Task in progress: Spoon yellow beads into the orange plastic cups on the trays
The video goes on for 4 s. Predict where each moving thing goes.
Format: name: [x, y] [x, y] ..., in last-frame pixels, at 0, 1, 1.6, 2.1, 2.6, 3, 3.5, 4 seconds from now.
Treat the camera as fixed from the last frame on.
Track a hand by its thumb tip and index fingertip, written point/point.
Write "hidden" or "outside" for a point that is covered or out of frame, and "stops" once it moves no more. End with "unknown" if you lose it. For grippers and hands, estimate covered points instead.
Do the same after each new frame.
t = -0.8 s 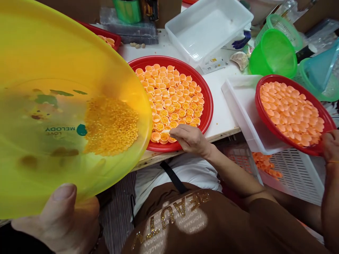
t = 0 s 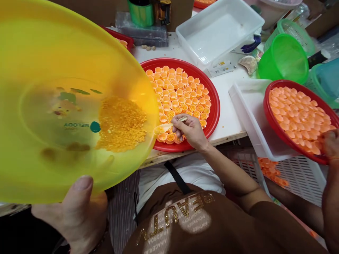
yellow plastic basin: [61, 104] [56, 103] [55, 110] [54, 103] [56, 106] [61, 100] [61, 104] [59, 97]
small white spoon: [169, 125] [151, 126] [157, 121] [150, 124] [162, 119] [146, 128] [175, 114] [150, 123]
left hand: [100, 175]/[80, 161] [96, 174]/[79, 162] [94, 171]/[72, 154] [100, 171]/[83, 160] [98, 172]/[75, 159] [109, 172]/[85, 161] [101, 169]/[79, 157] [107, 169]/[89, 160]
right hand: [171, 119]/[172, 124] [150, 118]/[156, 121] [163, 127]/[158, 129] [148, 117]/[154, 121] [168, 124]/[164, 125] [144, 122]/[149, 126] [175, 108]/[177, 112] [152, 118]/[154, 121]

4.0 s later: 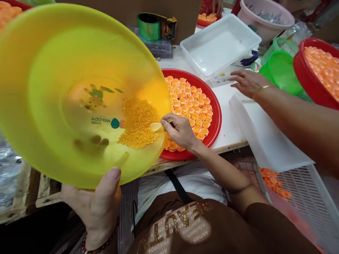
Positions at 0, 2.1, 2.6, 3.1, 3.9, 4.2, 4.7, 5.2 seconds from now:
yellow plastic basin: [86, 97] [80, 100] [77, 103] [77, 106] [58, 109] [56, 107] [51, 104] [58, 99]
small white spoon: [159, 126] [167, 117] [159, 126] [165, 121] [163, 113] [157, 115] [141, 127] [163, 110]
left hand: [121, 166]/[104, 157] [117, 166]/[99, 155] [116, 166]/[97, 156] [110, 164]/[89, 147] [103, 165]/[86, 158] unknown
right hand: [161, 121]/[162, 124] [172, 120]/[168, 122] [159, 118]/[163, 122] [170, 126]/[166, 129] [163, 108]/[164, 113] [162, 117]/[159, 120] [140, 120]/[144, 124] [167, 112]/[165, 115]

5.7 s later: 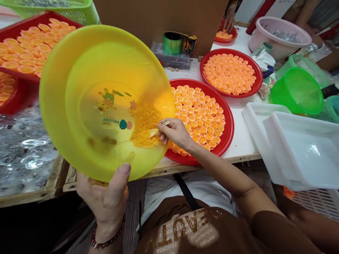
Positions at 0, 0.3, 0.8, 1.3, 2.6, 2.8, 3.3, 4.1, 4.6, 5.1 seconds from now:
yellow plastic basin: [107, 104] [103, 103] [106, 97] [119, 97] [112, 95] [127, 99] [114, 95] [147, 90] [143, 83] [146, 78]
small white spoon: [157, 130] [174, 119] [178, 114] [172, 119] [182, 116] [168, 126] [192, 116] [187, 116] [202, 110] [207, 109]
left hand: [132, 161]/[115, 149] [132, 157]/[117, 146] [135, 154]/[120, 144] [139, 151]/[123, 137] [136, 151]/[120, 136] [139, 153]/[122, 136] [132, 152]/[121, 140] [158, 138]/[140, 123] [154, 125]/[140, 114] [156, 121]/[144, 110]
right hand: [155, 124]/[159, 128] [177, 113]/[179, 117] [183, 116]/[179, 118] [172, 112]/[175, 117] [186, 118]/[184, 120] [172, 121]/[172, 125] [195, 110]/[196, 115] [188, 113]/[188, 116] [207, 105]/[205, 110] [211, 103]/[209, 110]

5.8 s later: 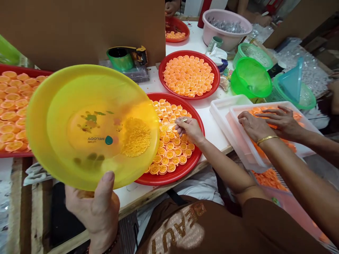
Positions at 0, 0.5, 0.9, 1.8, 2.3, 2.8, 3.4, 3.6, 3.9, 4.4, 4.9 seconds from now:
yellow plastic basin: [93, 127] [109, 121] [127, 121] [137, 115] [135, 118] [136, 116] [135, 117] [135, 116] [134, 115] [135, 117] [132, 116]
small white spoon: [173, 125] [169, 125] [169, 131] [171, 130] [184, 123] [182, 125] [179, 127] [195, 121] [190, 120] [167, 129] [197, 121]
left hand: [117, 168]/[96, 159] [126, 164]/[102, 151] [137, 161]/[117, 148] [145, 155]/[123, 140] [141, 152]/[121, 139] [142, 151]/[119, 136] [144, 152]/[119, 135] [144, 151]/[120, 133] [145, 151]/[120, 133] [145, 155]/[120, 139] [145, 155]/[121, 136]
right hand: [174, 120]/[175, 123] [173, 125]/[171, 127] [171, 123]/[173, 128] [172, 126]/[173, 128] [186, 116]/[188, 123] unknown

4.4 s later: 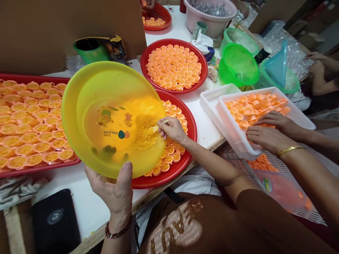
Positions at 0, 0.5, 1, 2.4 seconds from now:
small white spoon: [156, 128] [187, 116] [191, 115] [191, 111]
right hand: [156, 123]/[158, 126] [190, 112]/[191, 113] [195, 111]/[192, 113] [192, 107]/[195, 110]

